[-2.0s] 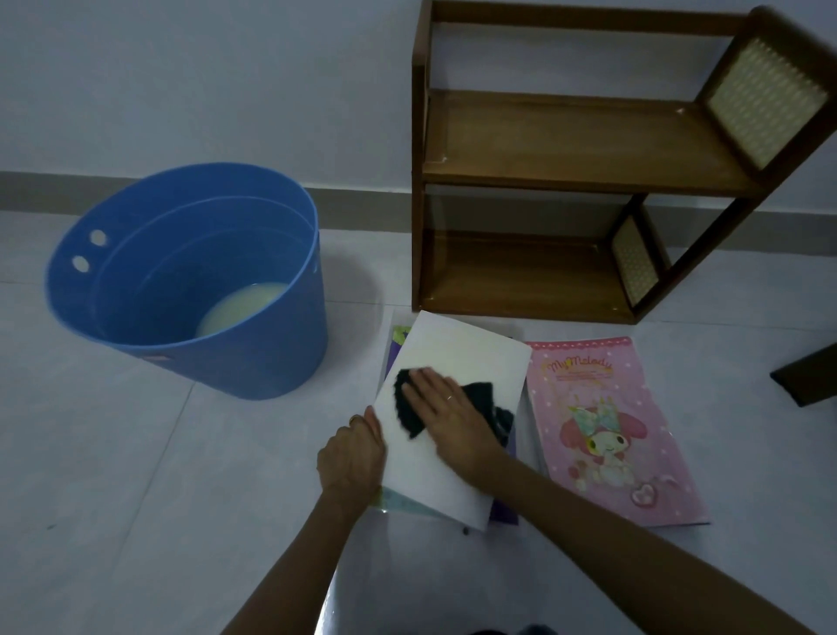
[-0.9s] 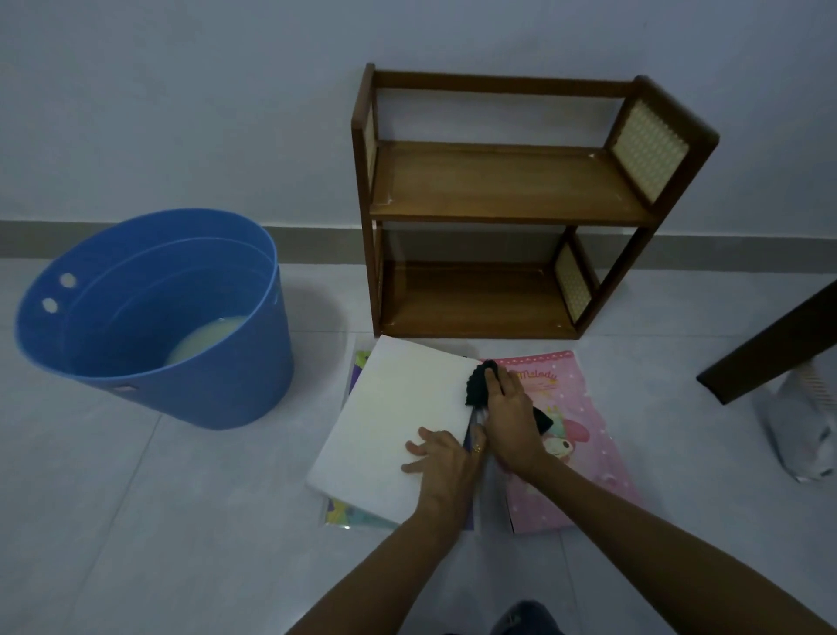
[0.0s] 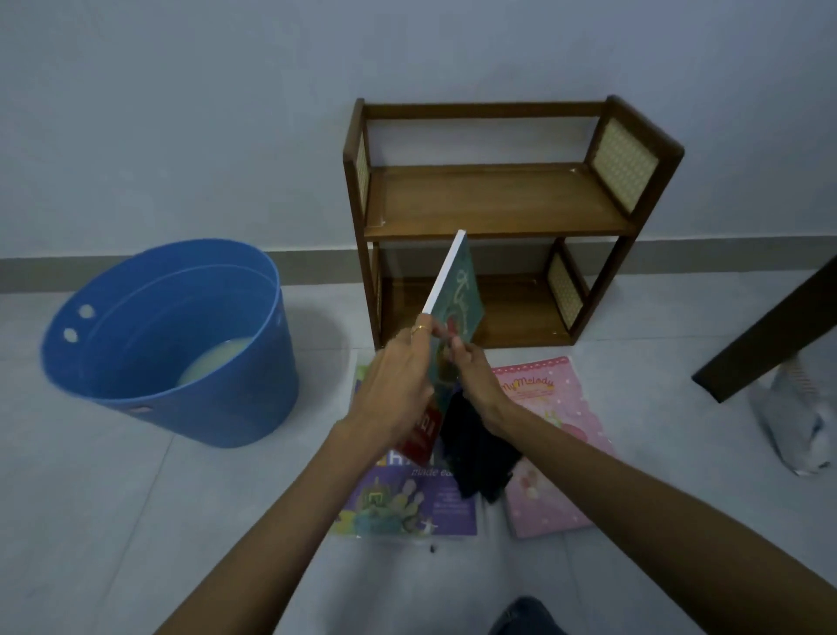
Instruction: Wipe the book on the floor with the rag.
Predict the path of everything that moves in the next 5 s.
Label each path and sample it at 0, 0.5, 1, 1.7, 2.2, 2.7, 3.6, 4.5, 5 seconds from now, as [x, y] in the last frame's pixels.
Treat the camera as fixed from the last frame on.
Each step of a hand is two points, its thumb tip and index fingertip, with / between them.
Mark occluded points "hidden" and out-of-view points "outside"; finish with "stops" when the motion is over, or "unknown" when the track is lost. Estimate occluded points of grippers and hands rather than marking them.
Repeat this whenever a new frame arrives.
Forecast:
dark green rag: [476, 452] [476, 452] [476, 452] [476, 452] [476, 452] [456, 436] [420, 445] [411, 406] [435, 404]
teal and red Thailand book: [445, 343] [558, 361] [674, 416] [651, 448] [648, 455] [654, 443] stops
left hand: [447, 370]/[438, 328] [524, 364]/[489, 308] [646, 437]/[651, 414] [624, 479]/[616, 452] [612, 459]/[609, 422] [407, 413]/[395, 380] [365, 404]/[373, 399] [360, 408]/[351, 389] [376, 424]/[358, 395]
right hand: [447, 329]/[439, 338] [610, 308]/[620, 330] [707, 382]/[724, 362] [664, 465]/[679, 395] [636, 436]/[647, 390] [440, 435]/[448, 395] [389, 470]/[365, 439] [379, 433]/[357, 401] [409, 424]/[392, 380]

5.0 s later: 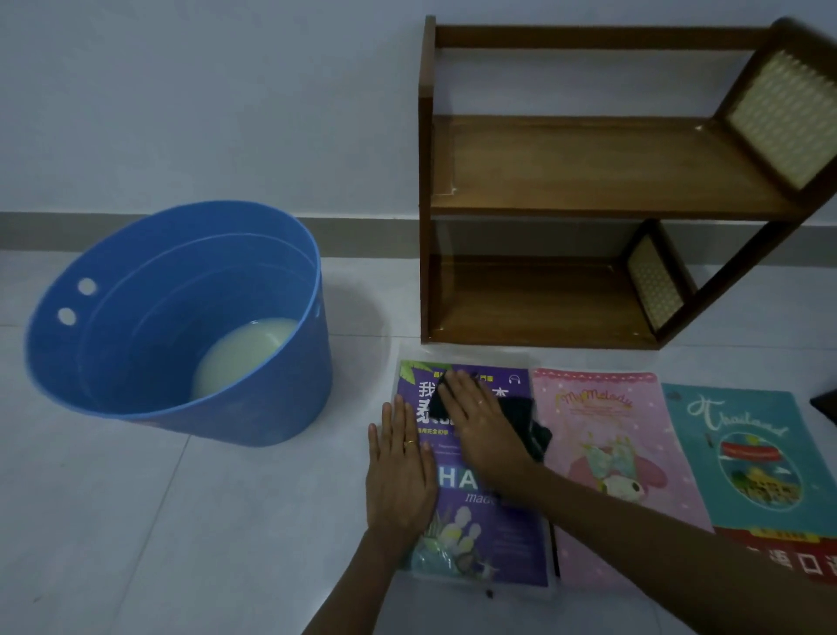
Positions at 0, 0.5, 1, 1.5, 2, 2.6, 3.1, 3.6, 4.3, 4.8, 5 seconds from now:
dark green rag: [497, 416] [517, 430] [541, 434] [585, 419] [588, 428] [557, 452] [567, 451] [558, 469] [571, 455] [581, 468] [566, 493]
purple Thai textbook: [471, 469] [471, 469] [471, 469] [471, 469] [471, 469] [466, 475] [455, 479] [443, 473] [444, 468] [442, 467] [438, 465]
left hand: [431, 443]/[405, 399] [436, 445]/[406, 402] [443, 442]/[410, 402] [511, 571]/[523, 498] [491, 625]/[513, 556] [505, 552]/[459, 446] [479, 581]/[436, 446] [515, 599]/[506, 499] [502, 550]/[506, 493] [443, 528]/[467, 467] [487, 566]/[484, 497]
right hand: [463, 436]/[444, 383] [484, 444]/[459, 388] [520, 449]/[500, 388] [554, 441]/[542, 365] [548, 436]/[536, 371] [526, 456]/[508, 396] [544, 441]/[517, 392] [533, 459]/[509, 415] [543, 444]/[523, 398] [546, 453]/[513, 406] [535, 458]/[517, 414]

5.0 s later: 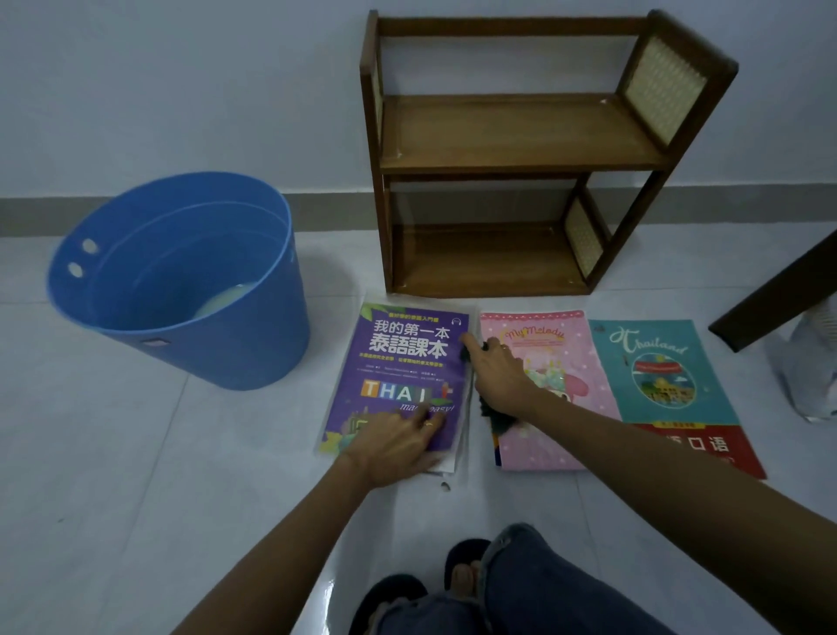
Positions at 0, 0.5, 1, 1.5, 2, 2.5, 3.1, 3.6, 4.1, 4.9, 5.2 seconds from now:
dark green rag: [501, 393] [500, 406] [502, 404] [548, 326] [571, 346] [521, 353] [401, 397] [378, 416] [417, 379] [433, 417] [531, 371]
purple Thai textbook: [399, 381] [403, 384] [412, 384] [427, 347] [418, 371] [404, 401] [412, 404] stops
left hand: [441, 453]/[439, 406] [400, 405]/[346, 377] [377, 379]/[352, 383] [421, 309]/[398, 305] [402, 414]/[418, 377] [450, 466]/[429, 450] [352, 402]/[331, 380] [329, 350]/[337, 389] [380, 394]/[338, 373] [380, 398]/[343, 371] [392, 399]/[359, 364]
right hand: [479, 374]/[464, 342] [469, 385]/[459, 370] [467, 387]/[466, 372] [509, 336]/[497, 294] [525, 366]/[522, 321] [468, 366]/[463, 322] [395, 412]/[379, 370] [353, 446]/[322, 408] [399, 400]/[384, 350] [440, 471]/[410, 415] [520, 394]/[511, 344]

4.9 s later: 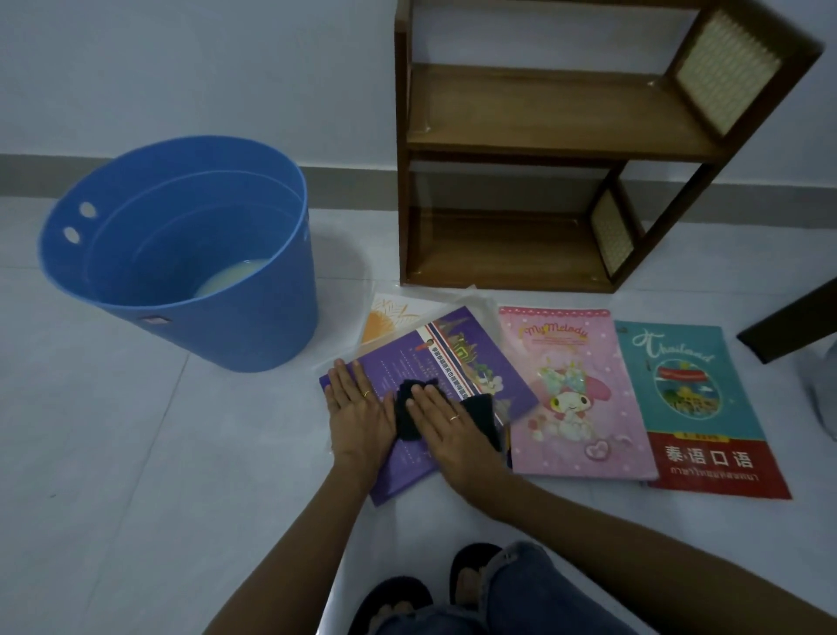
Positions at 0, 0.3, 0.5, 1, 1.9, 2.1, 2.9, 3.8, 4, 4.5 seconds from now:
dark green rag: [445, 414] [552, 372] [556, 370] [563, 368] [579, 374] [579, 374] [579, 374] [579, 374] [560, 384] [519, 346]
purple Thai textbook: [428, 399] [426, 400] [425, 396] [419, 394] [502, 299] [558, 322] [682, 398] [674, 405] [684, 399] [684, 399]
pink My Melody book: [573, 390] [573, 390] [573, 390] [573, 390] [573, 390] [573, 390] [573, 390] [548, 394] stops
left hand: [390, 390]/[352, 359] [403, 392]/[370, 354] [485, 439]/[452, 405] [461, 423]/[459, 387] [485, 237]/[487, 247] [532, 260]/[526, 268] [684, 385]/[659, 363] [634, 374]/[625, 331] [565, 347]/[561, 305] [435, 373]/[424, 341]
right hand: [448, 470]/[421, 410] [537, 394]/[531, 342] [542, 389]/[535, 342] [533, 380]/[551, 332] [577, 256]/[544, 277] [641, 278]/[640, 305] [734, 349]/[778, 335] [657, 365]/[696, 322] [560, 363]/[560, 336] [513, 356]/[511, 327]

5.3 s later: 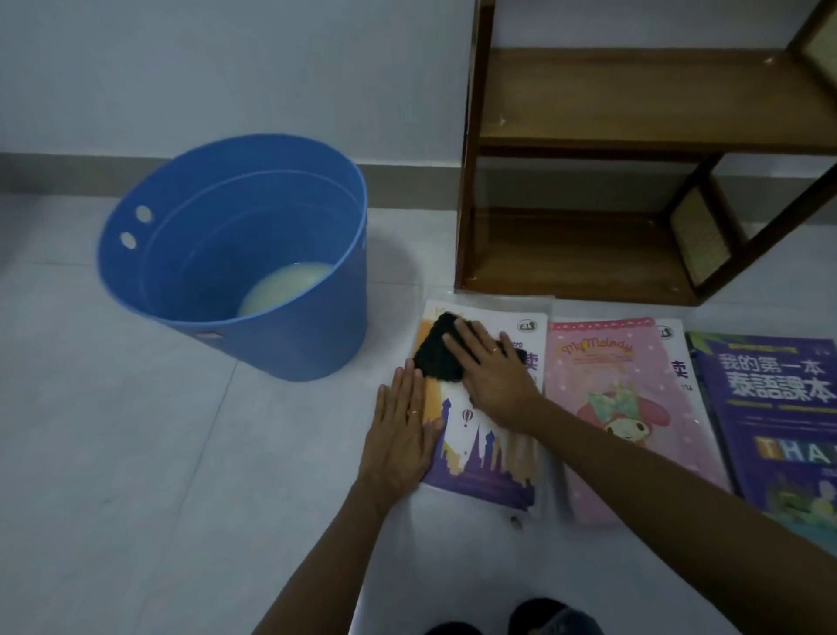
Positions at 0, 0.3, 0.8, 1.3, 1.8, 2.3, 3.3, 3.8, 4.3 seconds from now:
dark green rag: [455, 348] [445, 404] [455, 306] [475, 421] [508, 332] [495, 449] [545, 354] [655, 324] [433, 410]
white, orange and purple book: [477, 403] [477, 403] [477, 403] [477, 403] [477, 403] [477, 403] [523, 283] [457, 397] [461, 396]
left hand: [436, 413]/[415, 369] [420, 398]/[393, 362] [443, 407]/[414, 364] [431, 411]/[414, 375] [437, 400]/[413, 365] [448, 397]/[414, 372] [511, 350]/[504, 310] [496, 497]/[487, 460] [408, 407]/[374, 375]
right hand: [465, 376]/[450, 335] [438, 447]/[428, 413] [469, 330]/[446, 288] [489, 462]/[459, 416] [512, 358]/[492, 316] [484, 460]/[471, 436] [525, 326]/[515, 311] [644, 346]/[661, 312] [442, 474]/[427, 424]

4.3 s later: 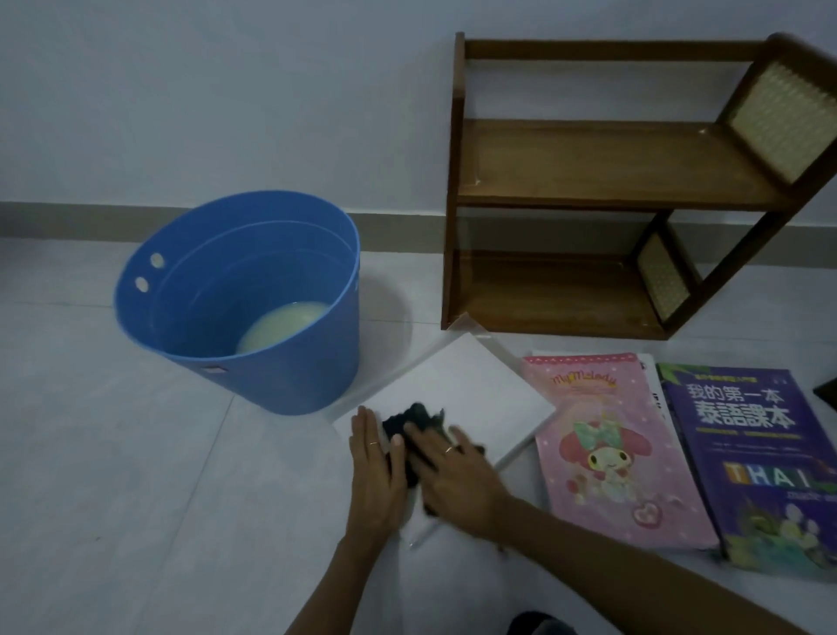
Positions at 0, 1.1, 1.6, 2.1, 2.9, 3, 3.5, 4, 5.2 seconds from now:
dark green rag: [421, 439] [454, 378] [521, 377] [571, 389] [529, 438] [529, 438] [529, 438] [529, 438] [531, 412]
white, orange and purple book: [447, 426] [447, 417] [441, 419] [442, 419] [524, 330] [558, 333] [693, 414] [813, 459] [801, 463]
left hand: [397, 437]/[366, 407] [405, 419]/[376, 394] [419, 418]/[376, 393] [477, 513]/[467, 454] [511, 315]/[513, 298] [552, 317]/[556, 299] [648, 366]/[636, 358] [763, 435]/[722, 430] [565, 379]/[530, 346]
right hand: [431, 504]/[416, 454] [456, 414]/[445, 366] [538, 406]/[517, 357] [566, 417]/[570, 365] [569, 324]/[545, 337] [606, 307]/[576, 321] [752, 347]/[761, 364] outside [579, 403]/[577, 360]

